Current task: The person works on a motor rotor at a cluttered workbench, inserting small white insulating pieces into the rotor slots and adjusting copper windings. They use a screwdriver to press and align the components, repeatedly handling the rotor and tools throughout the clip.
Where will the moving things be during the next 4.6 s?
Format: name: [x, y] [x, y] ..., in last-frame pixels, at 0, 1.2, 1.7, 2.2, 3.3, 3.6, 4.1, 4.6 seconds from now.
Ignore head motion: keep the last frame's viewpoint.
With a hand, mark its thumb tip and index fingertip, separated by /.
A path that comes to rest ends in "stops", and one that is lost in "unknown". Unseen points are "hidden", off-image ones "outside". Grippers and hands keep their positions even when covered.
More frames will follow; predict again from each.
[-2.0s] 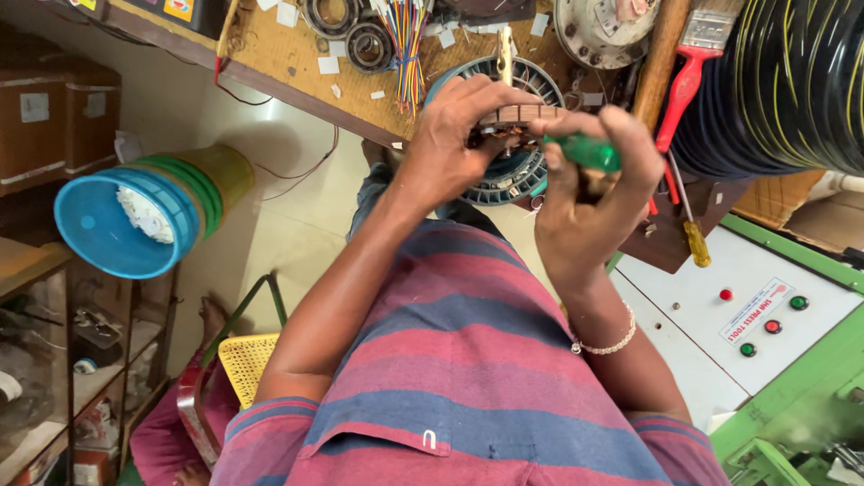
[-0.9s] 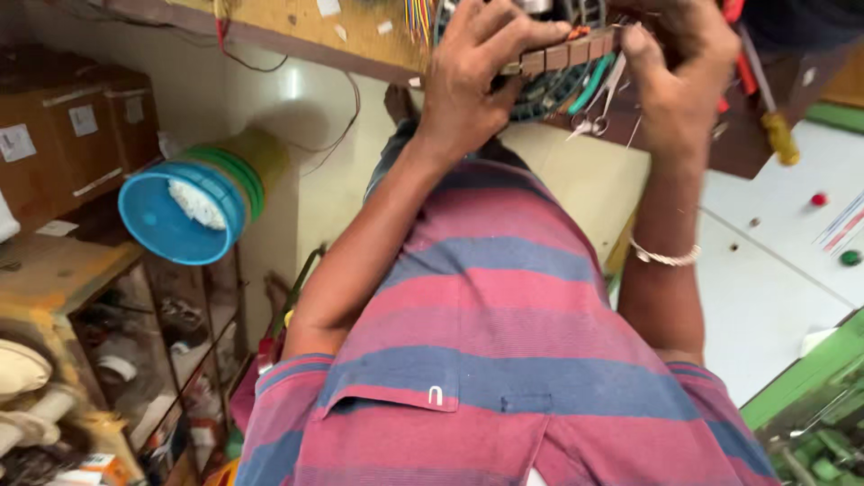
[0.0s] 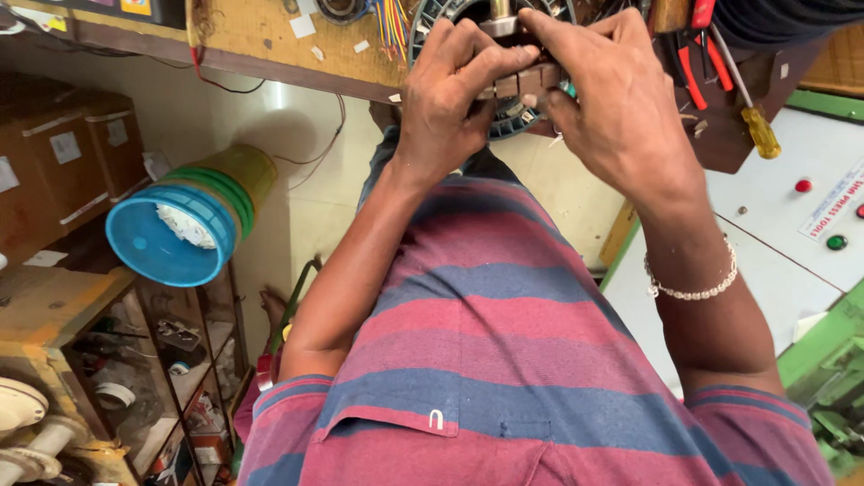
copper-wound motor rotor with shaft: [513, 78] [495, 70] stops
metal scissors: [589, 107] [589, 107] [589, 107] [589, 107] [589, 107] [589, 107] [593, 128] [557, 175]
small white insulating piece: hidden hidden hidden hidden hidden [239, 18] [315, 57] [487, 123]
left hand: [494, 90]/[528, 49] [325, 120]/[313, 101] [247, 38]/[230, 32] unknown
right hand: [547, 100]/[533, 15] [612, 102]/[632, 46] [586, 152]/[580, 145] [577, 179]/[572, 173] [612, 182]/[608, 173] [619, 152]/[621, 148] [578, 172]/[619, 135] [525, 263]/[519, 210]

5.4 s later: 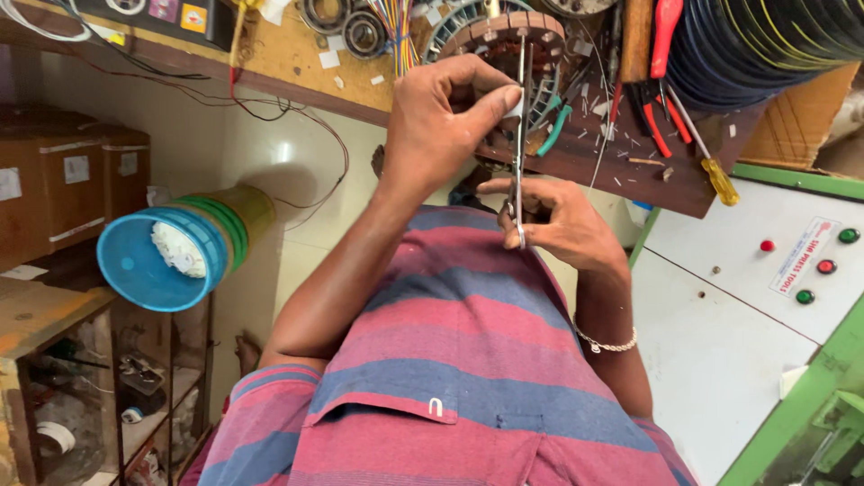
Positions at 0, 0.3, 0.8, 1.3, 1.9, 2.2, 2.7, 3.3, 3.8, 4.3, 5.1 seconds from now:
metal scissors: [520, 151] [534, 157] [578, 132] [599, 118] stops
small white insulating piece: [514, 104] [511, 106] [483, 155] [492, 144] [492, 153] [501, 153] [515, 147] [515, 157] [516, 168] [512, 146] [508, 191]
left hand: [513, 90]/[513, 91] [505, 99]/[511, 97] [472, 153]/[478, 145] [480, 153]/[483, 140] [485, 158]/[484, 147] [496, 163]/[495, 145] [512, 150]/[515, 135] [507, 166]/[506, 155] [509, 166]/[504, 165] [510, 153]/[502, 147] [496, 207]/[505, 185]
right hand: [500, 243]/[485, 191] [513, 237]/[505, 203] [570, 167]/[576, 153] [499, 151]/[504, 136] [503, 161]/[503, 142] [507, 156]/[500, 141] [521, 157]/[523, 140] [521, 158]/[530, 147] [523, 171]/[530, 161] [519, 144]/[521, 137] [511, 186]/[514, 182]

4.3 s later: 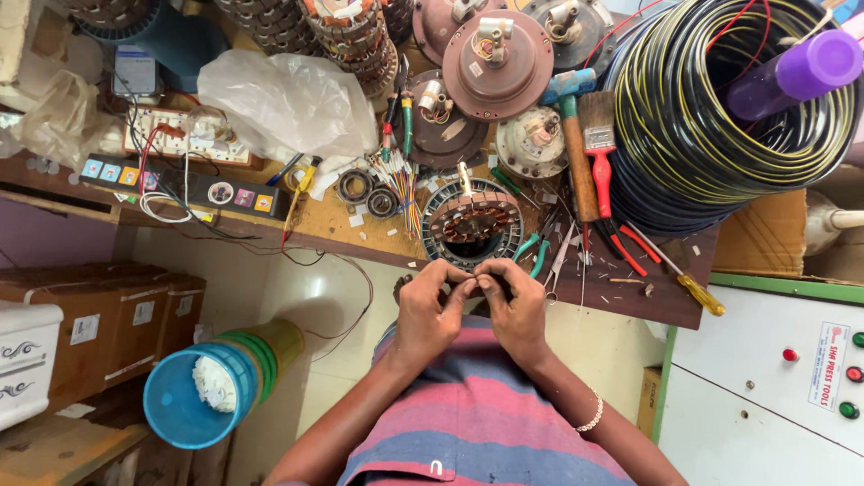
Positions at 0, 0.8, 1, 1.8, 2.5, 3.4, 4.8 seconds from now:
copper-wound motor rotor with shaft: [474, 217] [474, 217] [474, 217] [472, 212] [475, 215] [487, 218] [470, 252]
small white insulating piece: [474, 277] [472, 310] [478, 300] hidden hidden hidden hidden
left hand: [470, 282]/[464, 278] [459, 322]/[462, 304] [463, 309]/[463, 293] [460, 225]/[462, 193] [462, 224]/[462, 201] [469, 228]/[463, 208] [468, 266]/[450, 242]
right hand: [481, 275]/[483, 270] [478, 306]/[482, 304] [481, 295]/[485, 291] [485, 219]/[473, 211] [478, 219]/[473, 214] [480, 225]/[471, 220] [469, 262]/[470, 231]

